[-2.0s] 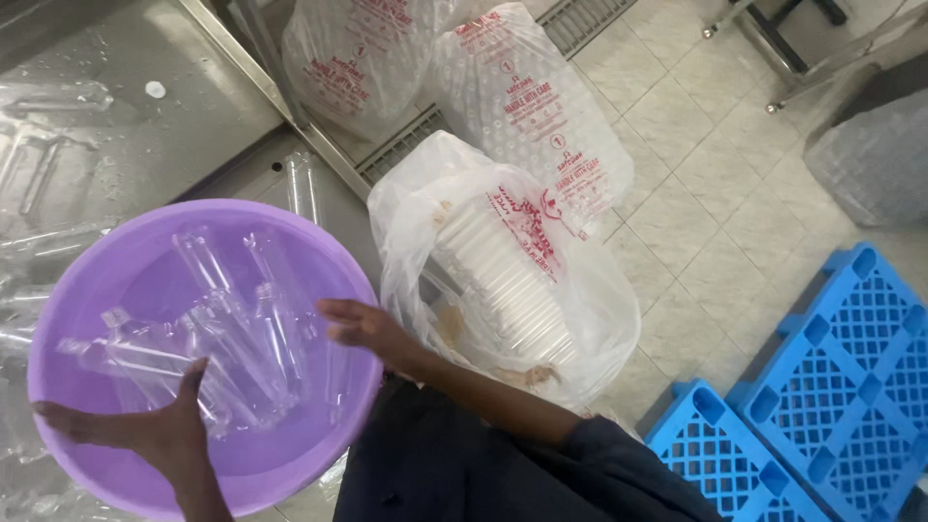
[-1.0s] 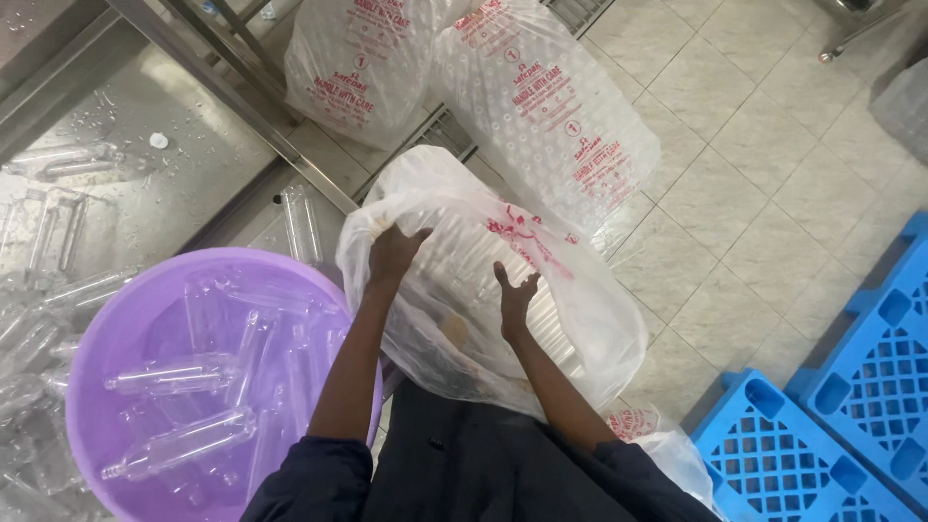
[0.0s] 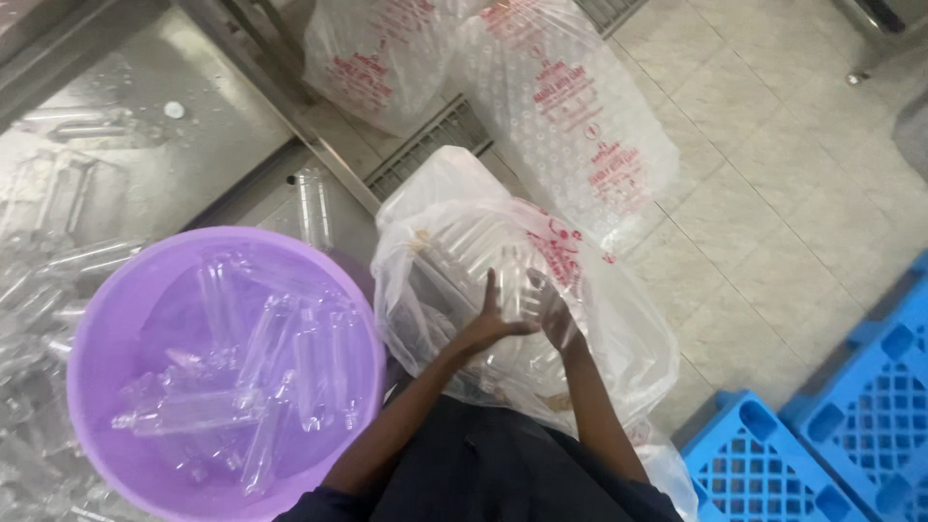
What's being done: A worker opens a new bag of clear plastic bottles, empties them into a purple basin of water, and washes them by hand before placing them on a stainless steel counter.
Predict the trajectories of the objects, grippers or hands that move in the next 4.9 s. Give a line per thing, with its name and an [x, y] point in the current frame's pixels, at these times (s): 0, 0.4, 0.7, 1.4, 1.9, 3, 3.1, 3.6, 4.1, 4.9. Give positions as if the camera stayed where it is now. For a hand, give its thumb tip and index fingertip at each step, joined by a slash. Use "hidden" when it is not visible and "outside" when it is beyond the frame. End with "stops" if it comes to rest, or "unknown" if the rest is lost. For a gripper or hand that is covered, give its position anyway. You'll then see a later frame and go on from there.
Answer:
bunch of clear plastic bottles: [518, 297] [503, 342] [386, 408] [255, 383] hidden hidden hidden hidden hidden hidden
clear plastic bottle: hidden hidden hidden [288, 286] [303, 267] hidden hidden hidden hidden hidden
clear plastic bottle: hidden hidden hidden [146, 421] [146, 421] [56, 512] outside outside hidden hidden
clear plastic bottle: hidden hidden hidden hidden hidden [309, 315] [309, 315] [290, 447] hidden hidden
bunch of clear plastic bottles: hidden hidden hidden hidden hidden hidden hidden hidden [238, 482] [271, 446]
left hand: [543, 339]/[492, 274] [538, 371]/[456, 326] [424, 446]/[326, 395] [267, 457]/[213, 423] [225, 464]/[202, 446] [96, 514]/outside outside outside outside/[193, 461] [240, 457]/[251, 431]
right hand: [546, 288]/[539, 272] [544, 306]/[509, 286] [399, 360]/[375, 349] [265, 328]/[312, 274] [320, 306]/[338, 249] [312, 352]/[320, 285] [315, 347]/[321, 279] [304, 496]/[280, 400] [286, 482]/[293, 416] [285, 434]/[303, 412]

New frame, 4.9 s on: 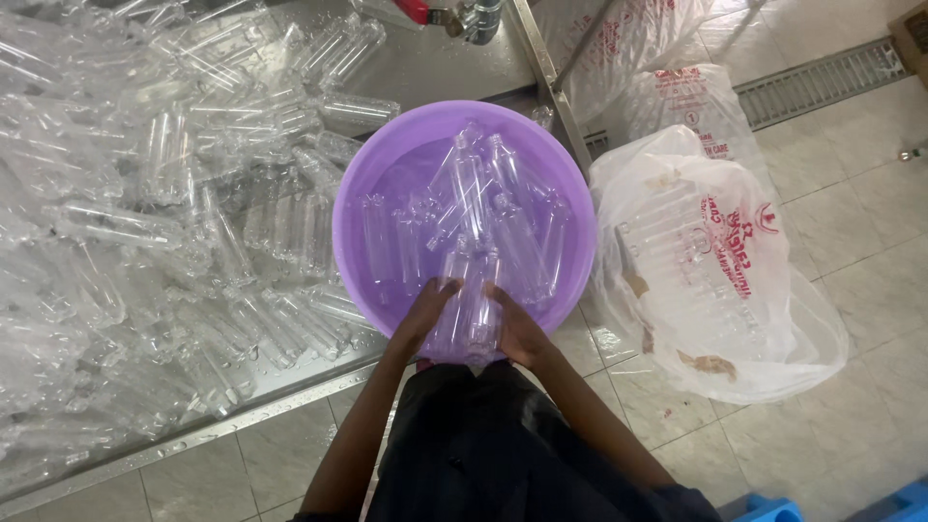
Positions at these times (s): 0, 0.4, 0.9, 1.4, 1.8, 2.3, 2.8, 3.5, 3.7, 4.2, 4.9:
bunch of clear plastic bottles: [468, 302] [462, 288] [462, 271] stops
left hand: [468, 288]/[448, 285] [459, 284]/[427, 281] [467, 264]/[438, 273] [457, 254]/[435, 263] [462, 244]/[441, 256] [457, 249]/[431, 256] [456, 251]/[433, 259] [457, 251]/[440, 259] [456, 251]/[434, 259] [454, 250]/[433, 259] [453, 247]/[450, 266]
right hand: [494, 292]/[485, 294] [455, 292]/[485, 277] [456, 284]/[494, 255] [454, 271]/[492, 244] [451, 273]/[489, 248] [451, 271]/[485, 250] stops

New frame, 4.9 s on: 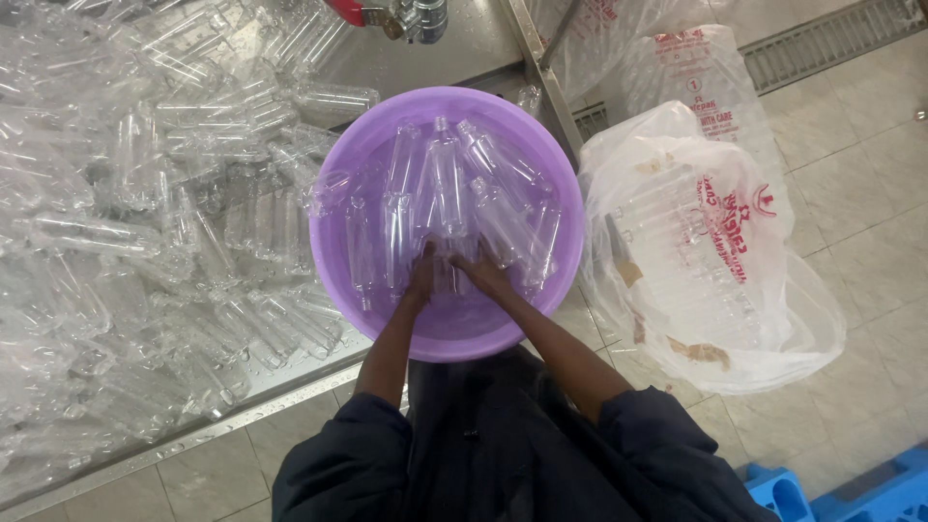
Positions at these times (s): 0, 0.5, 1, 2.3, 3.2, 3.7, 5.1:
bunch of clear plastic bottles: [450, 258] [464, 283] [456, 284] [508, 282] [510, 294] [450, 301] hidden
left hand: [440, 240]/[440, 258] [436, 270]/[438, 273] [431, 278]/[435, 273] [477, 279]/[462, 274] [467, 281]/[463, 266] [402, 275]/[434, 258] [370, 264]/[361, 244]
right hand: [438, 261]/[473, 244] [466, 284]/[497, 266] [458, 269]/[494, 241] [551, 293]/[508, 255] [554, 249]/[531, 243] [464, 269]/[450, 280] [511, 162]/[520, 139]

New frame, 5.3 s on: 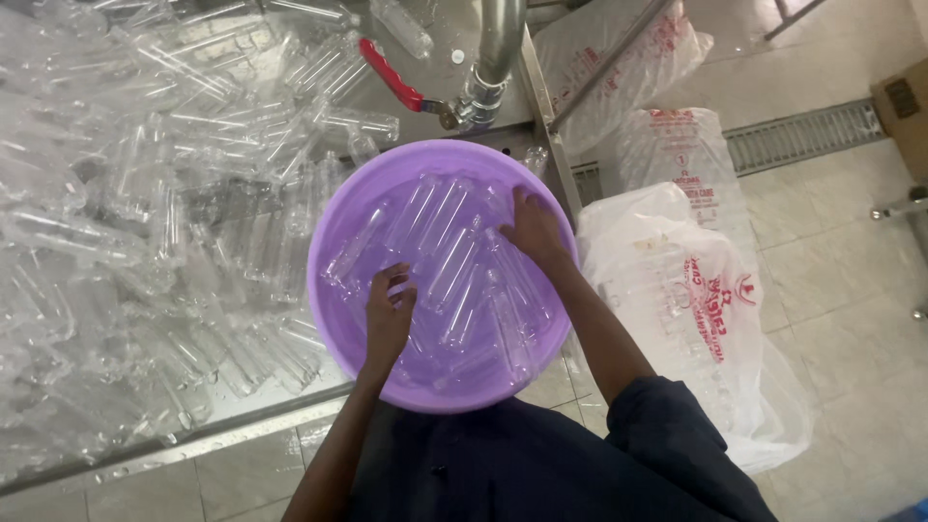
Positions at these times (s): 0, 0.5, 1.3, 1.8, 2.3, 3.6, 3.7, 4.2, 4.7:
bunch of clear plastic bottles: hidden [518, 286] [496, 279] [501, 277] [494, 280] [476, 261] stops
left hand: [414, 300]/[407, 274] [473, 284]/[444, 254] [512, 339]/[481, 315] [514, 316]/[483, 287] [503, 287]/[467, 282] [467, 267]/[465, 262] [476, 272]/[477, 263] [478, 276]/[463, 274] [474, 272]/[457, 255]
right hand: [496, 234]/[515, 190] [541, 249]/[521, 227] [502, 258]/[534, 235] [516, 274]/[549, 258] [496, 285]/[545, 269] [456, 269]/[519, 245] [458, 274]/[518, 235] [455, 273]/[511, 235] [449, 270]/[506, 235]

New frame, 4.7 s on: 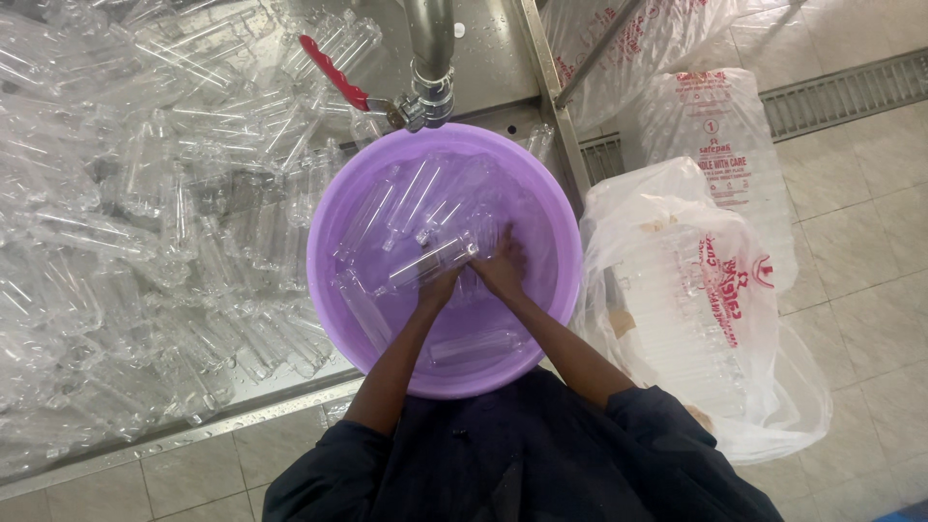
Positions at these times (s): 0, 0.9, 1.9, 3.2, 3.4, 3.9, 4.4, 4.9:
bunch of clear plastic bottles: [473, 249] [473, 250] [474, 253] [476, 265] [469, 253] [485, 306] [463, 279] [480, 312]
left hand: [474, 259]/[458, 242] [476, 265]/[480, 251] [477, 264]/[478, 251] [461, 290]/[429, 261] [421, 309]/[454, 249] [451, 309]/[477, 318] [460, 308]/[484, 319] [446, 308]/[468, 303]
right hand: [449, 258]/[508, 220] [455, 258]/[514, 222] [457, 257]/[512, 221] [493, 266]/[521, 229] [479, 248]/[519, 208] [493, 270]/[521, 271] [486, 282]/[496, 297] [483, 279]/[467, 301]

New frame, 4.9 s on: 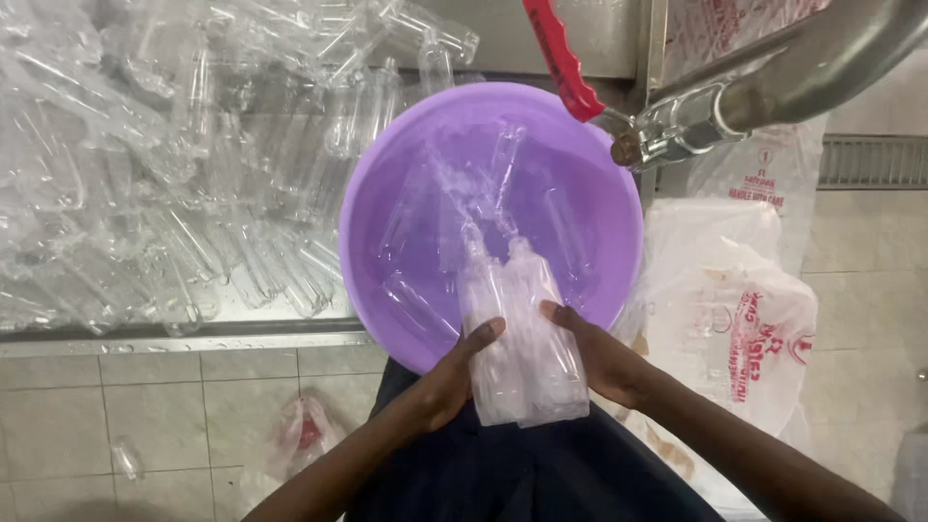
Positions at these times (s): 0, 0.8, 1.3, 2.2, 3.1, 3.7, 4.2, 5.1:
bunch of clear plastic bottles: [522, 334] [525, 323] [520, 330] [530, 323] [462, 291] [226, 78] [226, 78] hidden
clear plastic bottle: hidden hidden hidden hidden [381, 363] [381, 363] [381, 363] [559, 339]
clear plastic bottle: [418, 307] [418, 307] [418, 307] [418, 307] [418, 307] [418, 307] [418, 307] [472, 355]
left hand: [499, 329]/[507, 314] [503, 328]/[496, 320] [543, 325]/[545, 346] [517, 310]/[523, 337] [354, 286]/[421, 257] [192, 102]/[19, 59] [270, 131]/[154, 82] [460, 350]/[486, 314]
right hand: [545, 309]/[508, 313] [557, 306]/[553, 305] [596, 331]/[554, 321] [620, 329]/[584, 314] [470, 294]/[496, 275] [153, 99]/outside [512, 249]/[523, 228] [557, 305]/[543, 266]

